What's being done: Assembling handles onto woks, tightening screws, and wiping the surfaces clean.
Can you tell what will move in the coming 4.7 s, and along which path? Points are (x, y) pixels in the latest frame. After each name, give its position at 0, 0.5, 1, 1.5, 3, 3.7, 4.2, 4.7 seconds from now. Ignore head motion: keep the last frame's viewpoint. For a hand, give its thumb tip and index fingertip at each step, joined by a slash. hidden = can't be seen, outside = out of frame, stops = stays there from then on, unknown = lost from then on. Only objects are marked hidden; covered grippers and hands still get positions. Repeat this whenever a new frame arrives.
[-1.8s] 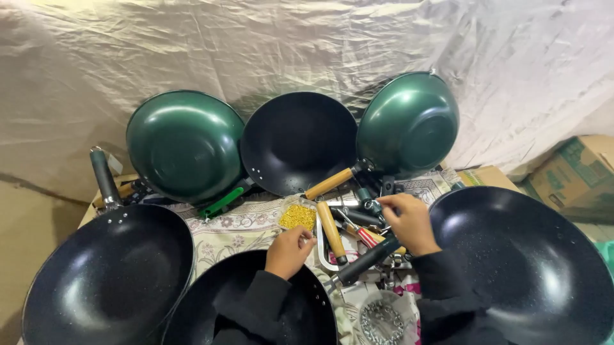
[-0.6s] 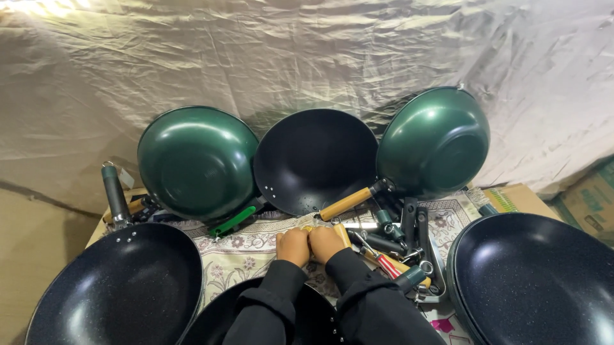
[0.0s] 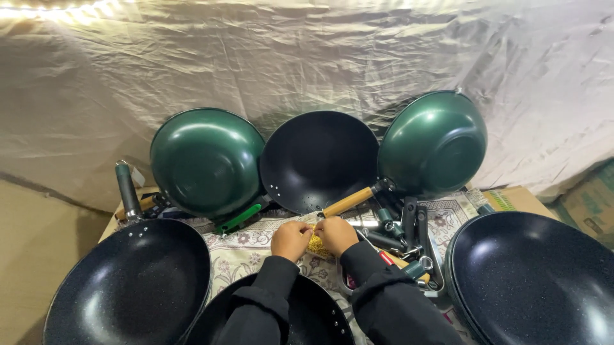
thin tag fastener loop: hidden (315, 223) (328, 257) (340, 332) (364, 278) (379, 258) hidden hidden
left hand: (309, 232)/(309, 232) (311, 232)/(312, 220) (328, 260)/(329, 260) (328, 331)/(330, 335) (367, 279)/(365, 277) (378, 264)/(377, 261) (366, 262)/(365, 262) (375, 260)/(372, 263)
right hand: (318, 231)/(319, 233) (318, 225)/(317, 223) (325, 260)/(325, 259) (365, 334)/(367, 339) (374, 279)/(359, 268) (385, 255)/(382, 256) (389, 251)/(387, 251) (392, 250)/(390, 250)

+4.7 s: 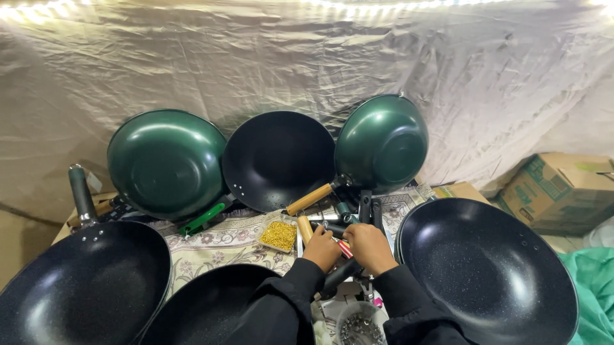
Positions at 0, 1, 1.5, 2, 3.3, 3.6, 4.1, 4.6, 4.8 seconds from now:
small pink and white paper tag: hidden (317, 244) (326, 247) (328, 247) (298, 296) (306, 308) (319, 321) stops
thin tag fastener loop: hidden hidden (334, 235) hidden (302, 280) hidden hidden hidden hidden
left hand: (336, 250)/(333, 253) (315, 239)/(308, 240) (320, 252)/(309, 244) (320, 249)/(308, 244) (288, 291)/(291, 294) (298, 299)/(300, 290) (310, 311)/(315, 298) (313, 313)/(318, 303) (316, 315)/(320, 311)
right hand: (347, 236)/(347, 237) (346, 233)/(344, 232) (338, 235)/(337, 235) (334, 237)/(337, 239) (304, 278)/(304, 283) (312, 276)/(301, 271) (312, 302)/(302, 285) stops

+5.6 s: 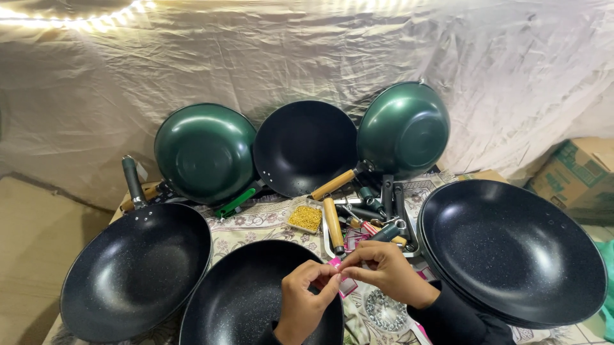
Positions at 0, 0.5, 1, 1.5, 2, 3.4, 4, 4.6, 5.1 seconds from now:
left hand: (340, 275)/(340, 276) (339, 274)/(326, 250) (345, 277)/(336, 265) (342, 282)/(339, 271) (340, 287)/(342, 271) (329, 275)/(319, 258) (338, 278)/(319, 257) (344, 279)/(337, 272) (343, 278)/(336, 276)
right hand: (340, 273)/(338, 271) (344, 262)/(342, 265) (341, 264)/(339, 263) (339, 267)/(338, 266) (338, 266)/(337, 265) (341, 268)/(347, 274) (339, 274)/(348, 282) stops

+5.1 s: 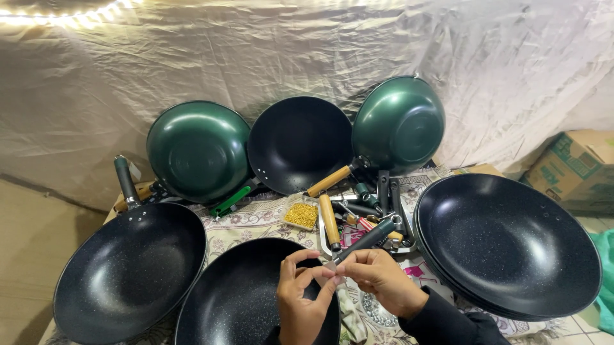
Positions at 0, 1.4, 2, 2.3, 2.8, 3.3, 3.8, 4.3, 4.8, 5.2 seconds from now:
small pink and white paper tag: (337, 279) (332, 276) (330, 275) (329, 278) (330, 281) (326, 282) (331, 274) (328, 270) (329, 268) (331, 278)
thin tag fastener loop: hidden hidden hidden hidden (332, 270) (332, 270) (334, 267) (334, 260) (337, 257) (342, 265)
left hand: (339, 275)/(333, 273) (324, 275)/(323, 276) (324, 272)/(322, 277) (321, 270)/(319, 273) (308, 262)/(308, 267) (310, 261)/(310, 265) (306, 259)/(307, 261) (301, 257)/(301, 261) (311, 259)/(310, 262) (325, 265)/(324, 267)
right hand: (335, 267)/(344, 279) (334, 272)/(336, 273) (334, 272)/(333, 272) (333, 274)/(334, 275) (334, 273)/(334, 275) (334, 273)/(333, 273) (336, 270)/(335, 272) (343, 262)/(345, 266) (348, 257)/(358, 258) (347, 265)/(353, 263)

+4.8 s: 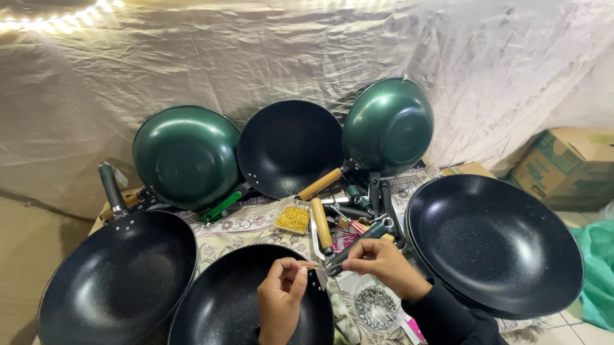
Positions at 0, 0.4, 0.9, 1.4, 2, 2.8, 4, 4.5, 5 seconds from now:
small pink and white paper tag: (321, 277) (323, 287) (340, 272) (373, 246) (387, 229) (394, 217) (388, 214) (390, 217) hidden
thin tag fastener loop: (329, 265) (335, 273) (338, 258) (374, 225) (388, 214) (404, 209) (392, 210) stops
left hand: (304, 269)/(303, 272) (317, 273)/(317, 275) (335, 258)/(334, 260) (371, 226)/(372, 230) (383, 213)/(384, 215) (385, 229)/(379, 218) (391, 217)/(392, 210) (391, 216)/(389, 215) (391, 214)/(389, 216)
right hand: (341, 265)/(351, 266) (340, 273)/(346, 271) (341, 257)/(336, 258) (375, 227)/(371, 228) (394, 215)/(391, 218) (411, 206)/(409, 207) (394, 217)/(388, 218) stops

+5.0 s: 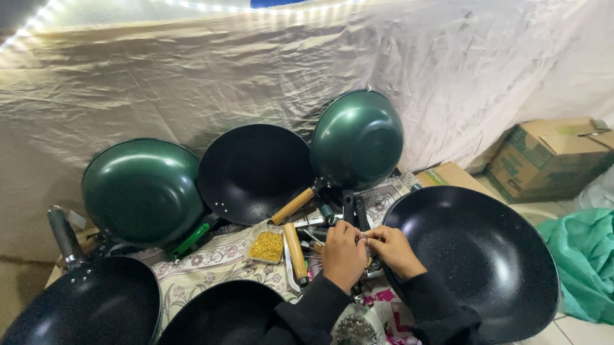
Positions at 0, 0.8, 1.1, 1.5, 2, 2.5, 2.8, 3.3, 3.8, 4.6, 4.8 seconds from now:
left hand: (361, 239)/(359, 241) (359, 233)/(356, 234) (358, 229)/(357, 232) (360, 232)/(359, 232) (361, 237)/(358, 227) (358, 235)/(354, 225) (357, 235)/(352, 225) (357, 240)/(355, 230) (356, 239)/(351, 227) (358, 237)/(352, 230) (359, 238)/(353, 231)
right hand: (365, 241)/(361, 241) (369, 233)/(361, 236) (366, 231)/(361, 226) (362, 235)/(363, 226) (361, 233)/(365, 214) (362, 233)/(362, 211) (361, 237)/(359, 213) (362, 244)/(356, 218) (359, 244)/(359, 237) stops

